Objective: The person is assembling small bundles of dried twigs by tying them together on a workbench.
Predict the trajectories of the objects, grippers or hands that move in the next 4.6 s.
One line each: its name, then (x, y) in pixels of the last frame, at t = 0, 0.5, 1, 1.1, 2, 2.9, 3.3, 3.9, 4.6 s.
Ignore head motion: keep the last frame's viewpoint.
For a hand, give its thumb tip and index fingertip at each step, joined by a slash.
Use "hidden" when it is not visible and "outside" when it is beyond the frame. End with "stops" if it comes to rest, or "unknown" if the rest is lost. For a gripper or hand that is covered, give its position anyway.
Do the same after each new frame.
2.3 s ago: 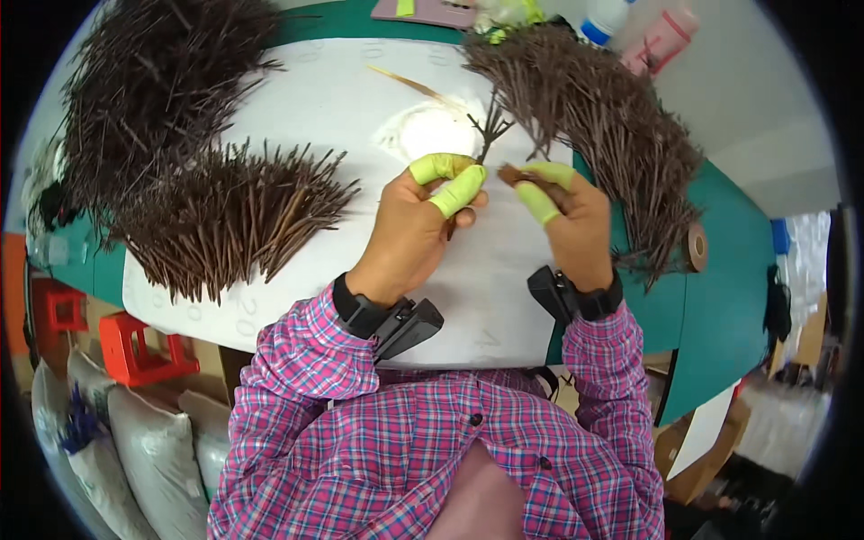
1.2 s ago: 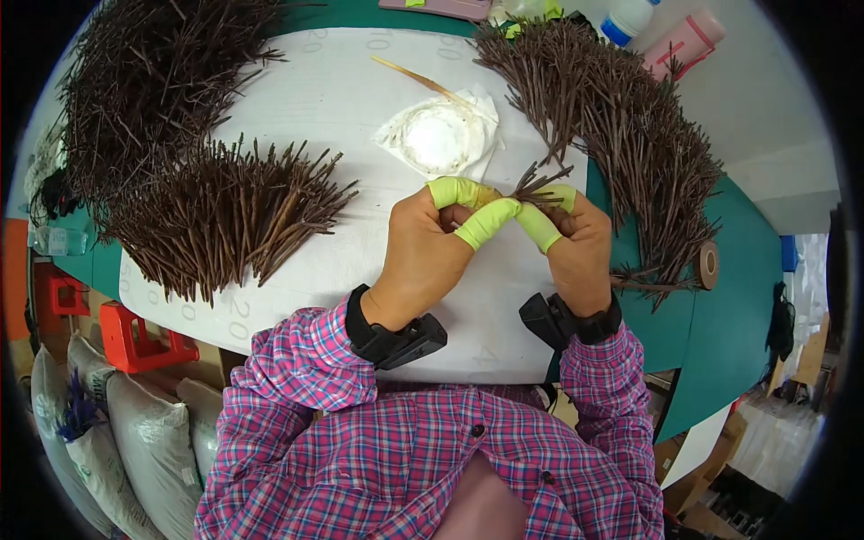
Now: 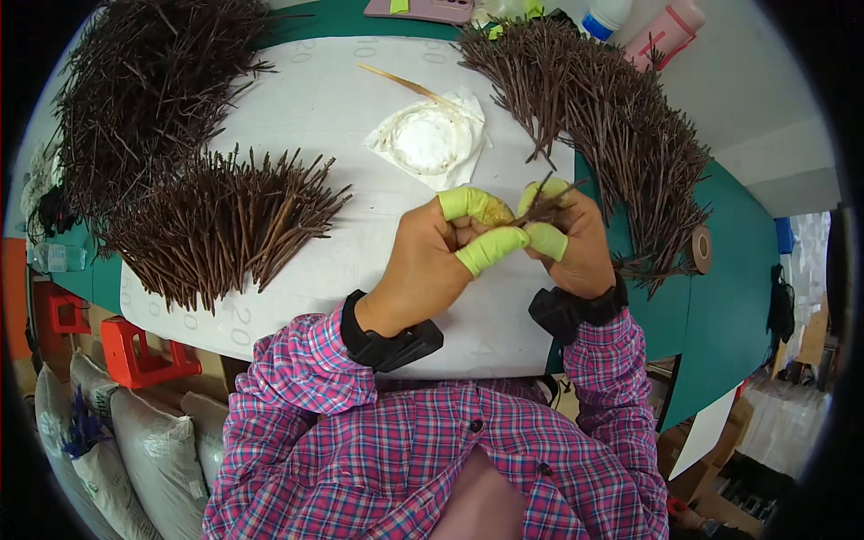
branched brown twig bundle: (528, 215) (512, 196) (521, 203) (521, 204) (515, 198) (504, 193) (505, 195) (516, 205) (528, 206)
left hand: (514, 232)/(509, 219) (493, 212)/(494, 209) (494, 217)/(501, 223) (495, 219)/(502, 226) (494, 216)/(495, 195) (492, 212)/(496, 204) (490, 213)/(501, 212) (491, 221)/(503, 225) (503, 220)/(508, 231)
right hand: (526, 231)/(523, 196) (524, 223)/(526, 197) (523, 223)/(520, 196) (520, 226)/(518, 199) (513, 223)/(516, 202) (523, 219)/(524, 196) (526, 216)/(531, 200) (524, 224)/(523, 202) (529, 214)/(521, 193)

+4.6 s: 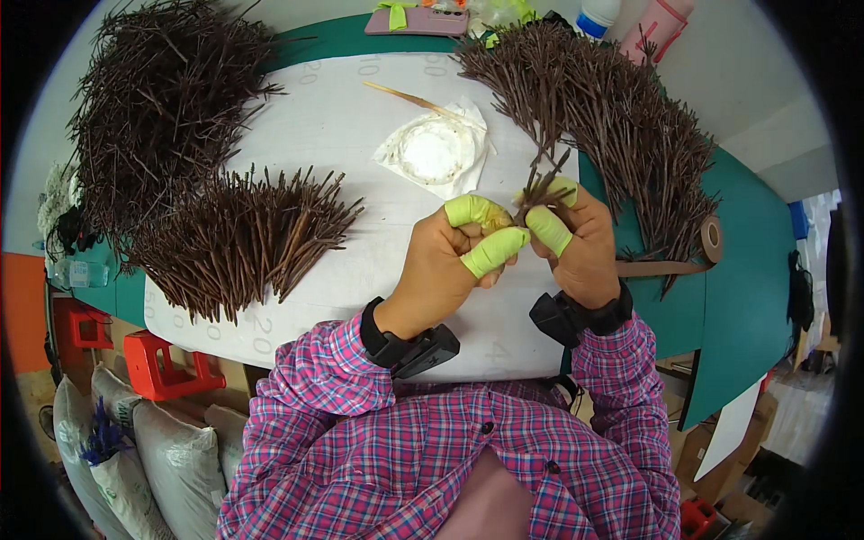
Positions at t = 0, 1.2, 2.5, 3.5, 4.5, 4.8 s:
branched brown twig bundle: (528, 207) (526, 217) (477, 262) (481, 229) (491, 245) (493, 233)
roll of brown tape: (711, 239) (711, 239) (717, 244) (758, 256) stops
left hand: (504, 221)/(510, 232) (530, 263)/(529, 263) (478, 239)/(474, 254) (479, 194)/(474, 208) (491, 211)/(473, 229) (507, 205)/(484, 227)
right hand: (530, 215)/(522, 195) (528, 227)/(526, 214) (715, 270)/(709, 255) (725, 201)/(719, 181) (506, 245)/(490, 230) (515, 231)/(502, 218)

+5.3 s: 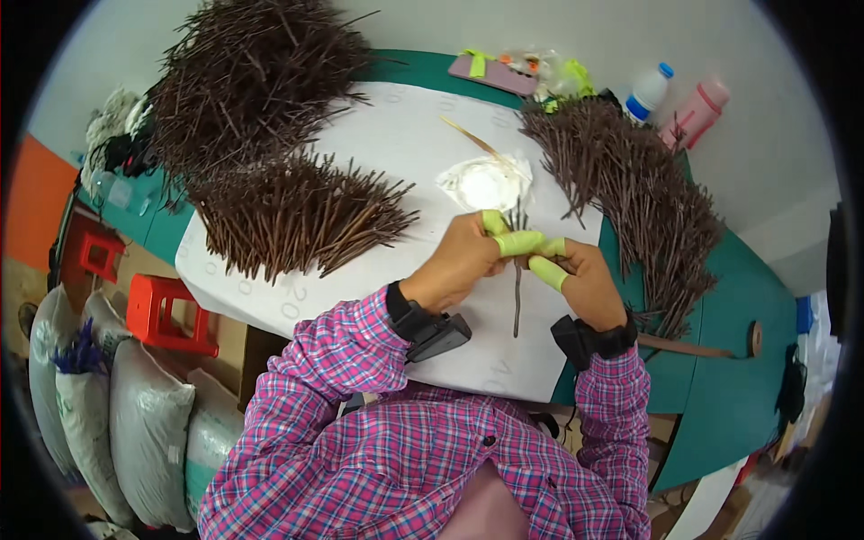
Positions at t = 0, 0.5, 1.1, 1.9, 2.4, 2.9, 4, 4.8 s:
branched brown twig bundle: (518, 263) (495, 250) (465, 234) (485, 232) (479, 226) (460, 227) (464, 225) (494, 252)
right hand: (540, 265)/(531, 252) (620, 301)/(613, 279) (671, 418)/(681, 403) (569, 503)/(576, 497) (617, 478)/(632, 471) (618, 210)/(632, 197) (595, 207)/(598, 200) (514, 250)/(508, 239)

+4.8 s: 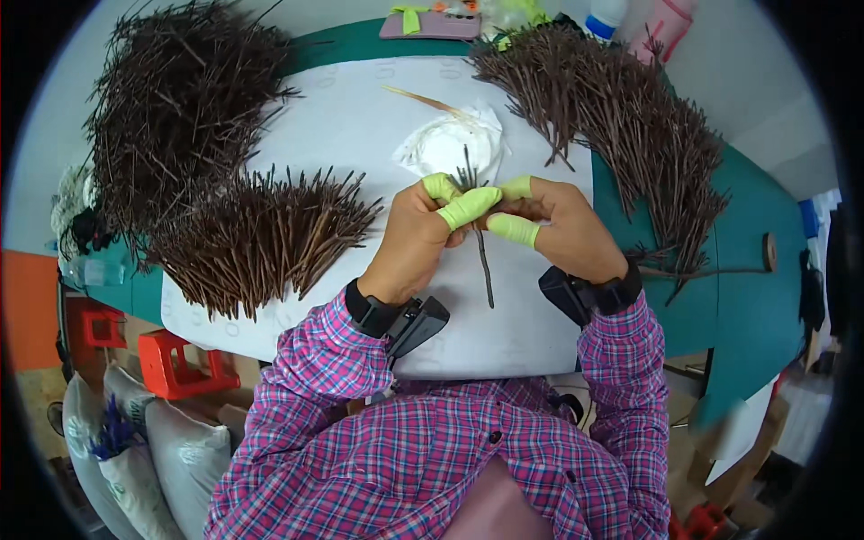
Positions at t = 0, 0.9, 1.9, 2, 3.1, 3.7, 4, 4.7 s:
branched brown twig bundle: (478, 227) (500, 217) (479, 213) (477, 222) (502, 224) (514, 206) (511, 218) (535, 211)
left hand: (487, 193)/(468, 207) (492, 194)/(495, 204) (480, 190)/(479, 201) (478, 192)/(476, 204) (499, 200)/(508, 206) (511, 200)/(521, 198) (526, 203)/(512, 215) (533, 202)/(518, 209)
right hand: (501, 220)/(491, 207) (510, 219)/(498, 219) (609, 245)/(605, 222) (613, 246)/(609, 223) (520, 220)/(514, 206) (521, 220)/(516, 210) (523, 224)/(519, 211) (548, 207)/(538, 199)

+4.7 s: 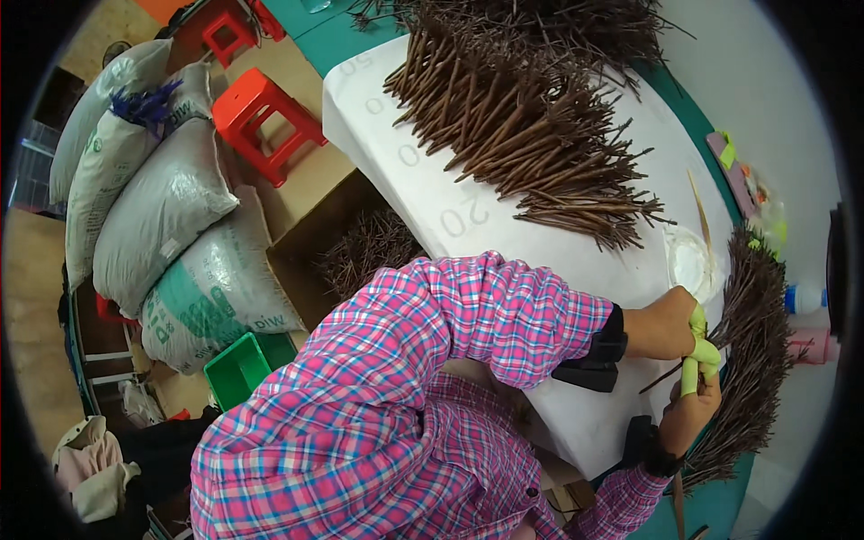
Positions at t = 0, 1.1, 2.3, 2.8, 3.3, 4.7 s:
branched brown twig bundle: (689, 359) (680, 349) (686, 344) (680, 348) (679, 341) (686, 347)
left hand: (703, 356)/(688, 348) (699, 345)/(679, 343) (700, 329)/(691, 336) (696, 338)/(684, 344) (695, 335)/(683, 337) (702, 347)/(685, 353)

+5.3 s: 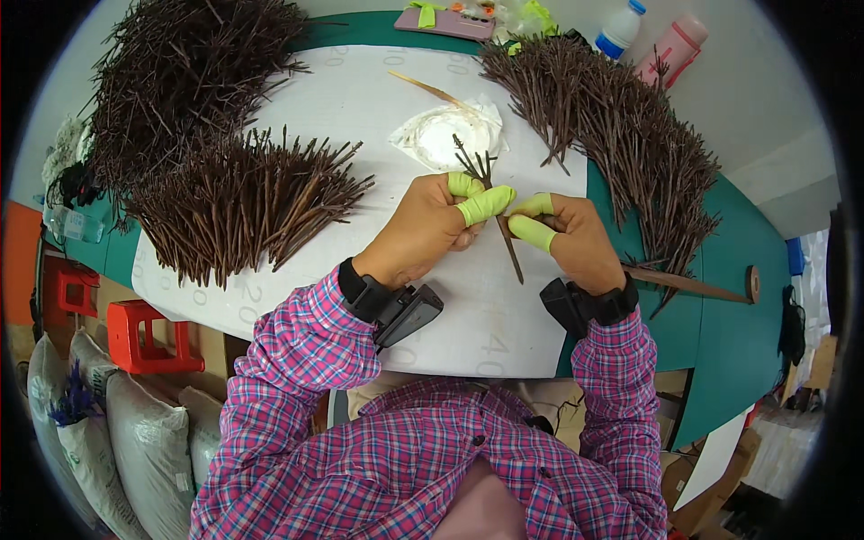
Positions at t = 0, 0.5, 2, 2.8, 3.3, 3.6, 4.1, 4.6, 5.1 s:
branched brown twig bundle: (495, 208) (491, 197) (484, 188) (482, 188) (486, 192) (472, 200) (482, 193) (491, 187) (492, 180)
left hand: (503, 197)/(492, 214) (505, 198)/(488, 215) (501, 195)/(488, 208) (499, 200)/(493, 208) (503, 230)/(494, 225) (490, 223)/(479, 219) (497, 213)/(482, 224) (504, 198)/(501, 211) (509, 202)/(505, 216)
right hand: (517, 227)/(508, 220) (516, 226)/(509, 218) (521, 228)/(514, 219) (521, 221)/(516, 215) (519, 245)/(519, 237) (504, 253)/(506, 247) (515, 241)/(513, 235) stops

